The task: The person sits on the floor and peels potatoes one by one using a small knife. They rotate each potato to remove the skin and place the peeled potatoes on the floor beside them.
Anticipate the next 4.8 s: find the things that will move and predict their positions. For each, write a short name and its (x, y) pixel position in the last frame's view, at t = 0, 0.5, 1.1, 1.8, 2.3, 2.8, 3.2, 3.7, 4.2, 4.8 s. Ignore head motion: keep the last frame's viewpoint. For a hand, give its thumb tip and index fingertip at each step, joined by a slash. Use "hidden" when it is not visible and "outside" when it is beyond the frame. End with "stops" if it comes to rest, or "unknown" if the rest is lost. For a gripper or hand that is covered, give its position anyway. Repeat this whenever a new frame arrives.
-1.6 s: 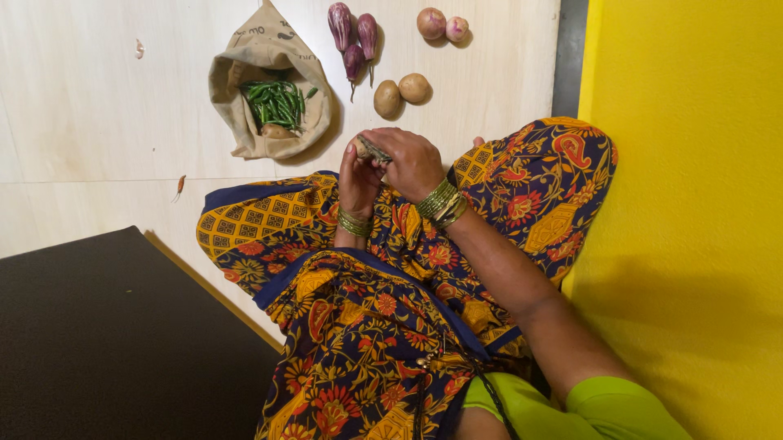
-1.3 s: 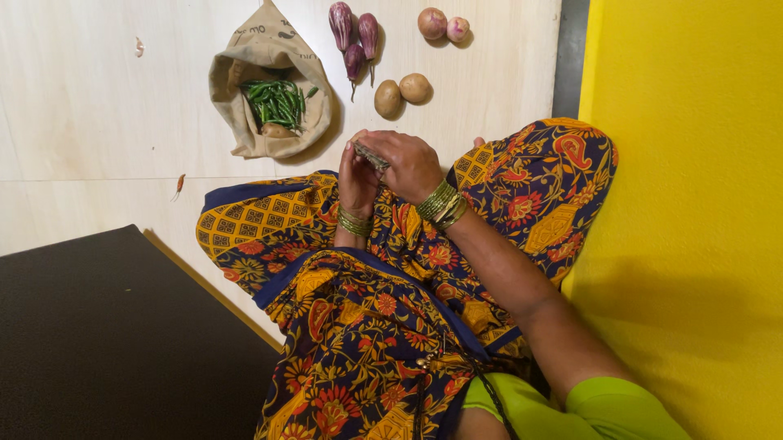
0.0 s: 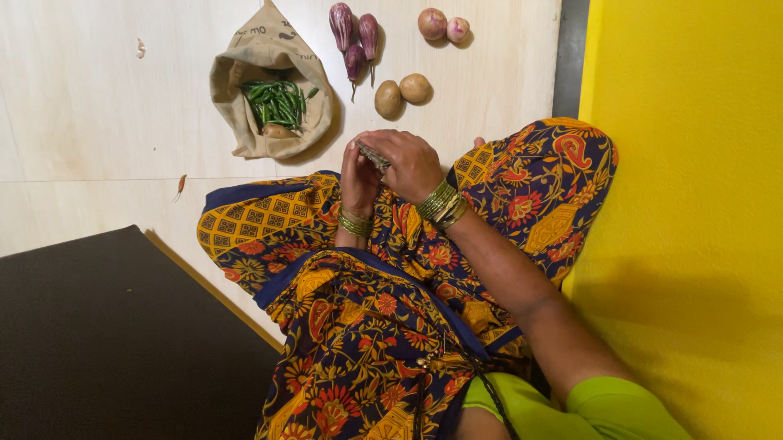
small round potato: hidden hidden hidden hidden hidden (359, 140) (362, 147) (365, 150) (366, 157) (362, 164)

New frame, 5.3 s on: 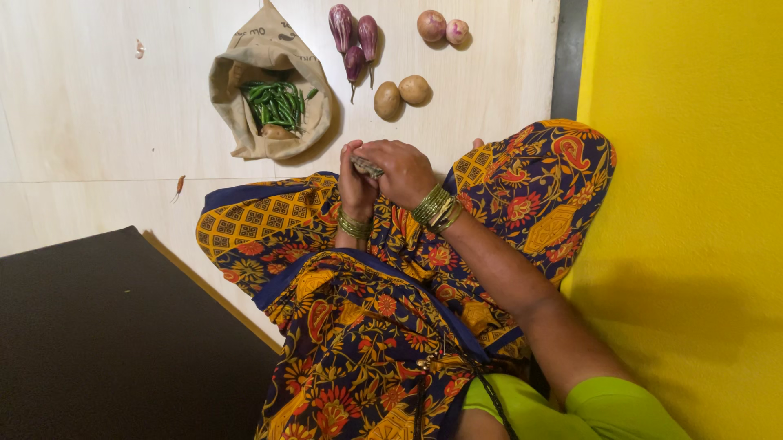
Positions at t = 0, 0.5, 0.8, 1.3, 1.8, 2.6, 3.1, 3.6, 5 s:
grey scrubbing pad: (367, 167) (416, 116) (426, 102) (422, 104) (423, 103) (421, 102) (424, 98) (407, 111) (358, 171)
small round potato: (372, 153) (383, 142) (389, 125) (399, 98) (391, 106) stops
oval brown potato: (275, 132) (275, 132) (275, 132) (275, 132) (275, 132) (275, 132) (275, 125) (275, 118) (359, 139)
left hand: (344, 146)/(359, 143) (400, 145)/(383, 126) (406, 117)/(395, 99) (411, 113)/(398, 97) (416, 123)/(402, 96) (312, 94)/(307, 79) (302, 128)/(269, 112) (290, 113)/(270, 103) (341, 146)/(362, 127)
right hand: (380, 167)/(358, 149) (429, 127)/(406, 90) (440, 118)/(419, 78) (435, 120)/(414, 80) (434, 118)/(414, 78) (433, 116)/(412, 78) (434, 112)/(416, 76) (419, 124)/(397, 89) (374, 166)/(344, 153)

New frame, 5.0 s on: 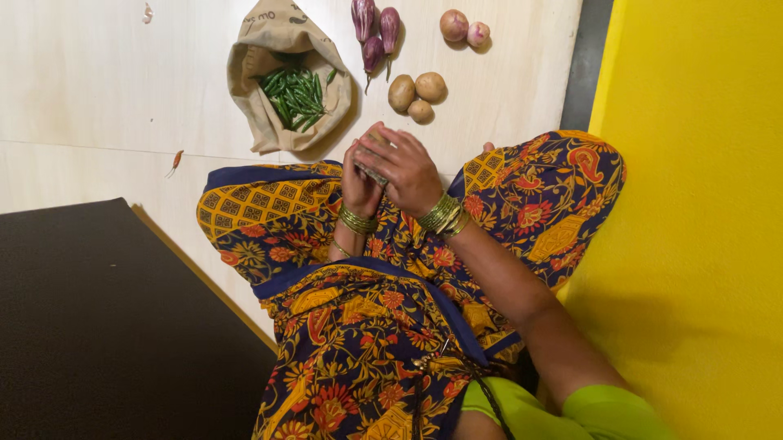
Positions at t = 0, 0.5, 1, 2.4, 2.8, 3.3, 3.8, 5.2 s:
grey scrubbing pad: (372, 172) (373, 168) (372, 167) (386, 149) (382, 154) (377, 159) stops
right hand: (388, 168)/(359, 153) (391, 167)/(361, 148) (391, 167)/(360, 149) (403, 154)/(379, 127) (399, 156)/(374, 130) (396, 159)/(367, 137) (385, 162)/(362, 143) (395, 162)/(365, 141)

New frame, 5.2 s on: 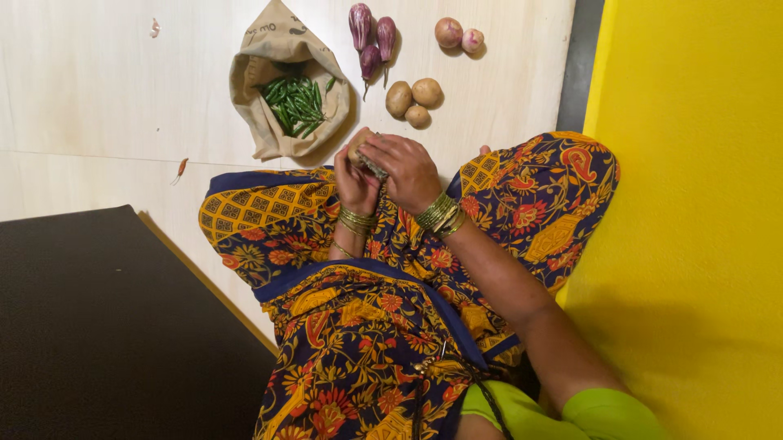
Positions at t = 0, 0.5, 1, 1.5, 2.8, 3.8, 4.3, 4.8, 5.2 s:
grey scrubbing pad: (373, 165) (377, 162) (382, 148) (389, 142) (382, 149) (373, 161) (381, 148) (379, 146) (375, 151)
oval brown potato: (360, 145) (362, 152) (364, 153) (373, 150) (376, 156) (365, 135) stops
left hand: (340, 147)/(364, 130) (344, 150)/(367, 132) (345, 149)/(368, 130) (353, 147)/(371, 130) (358, 141)/(380, 136) (347, 141)/(365, 126) (345, 141)/(360, 127) (350, 141)/(369, 126) (345, 141)/(362, 131)
right hand: (392, 165)/(362, 146) (387, 159)/(368, 135) (402, 160)/(374, 128) (405, 152)/(377, 123) (399, 156)/(376, 127) (391, 163)/(366, 142) (401, 157)/(376, 127) (398, 152)/(373, 122) (395, 158)/(369, 130)

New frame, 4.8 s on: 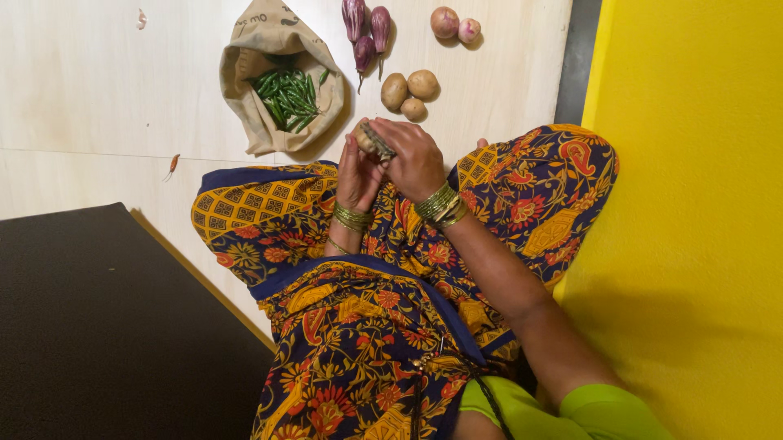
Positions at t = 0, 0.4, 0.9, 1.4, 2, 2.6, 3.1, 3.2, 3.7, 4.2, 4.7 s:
oval brown potato: (365, 137) (360, 134) (359, 135) (369, 141) (366, 136) (362, 131) (366, 137) (362, 130) (374, 144) stops

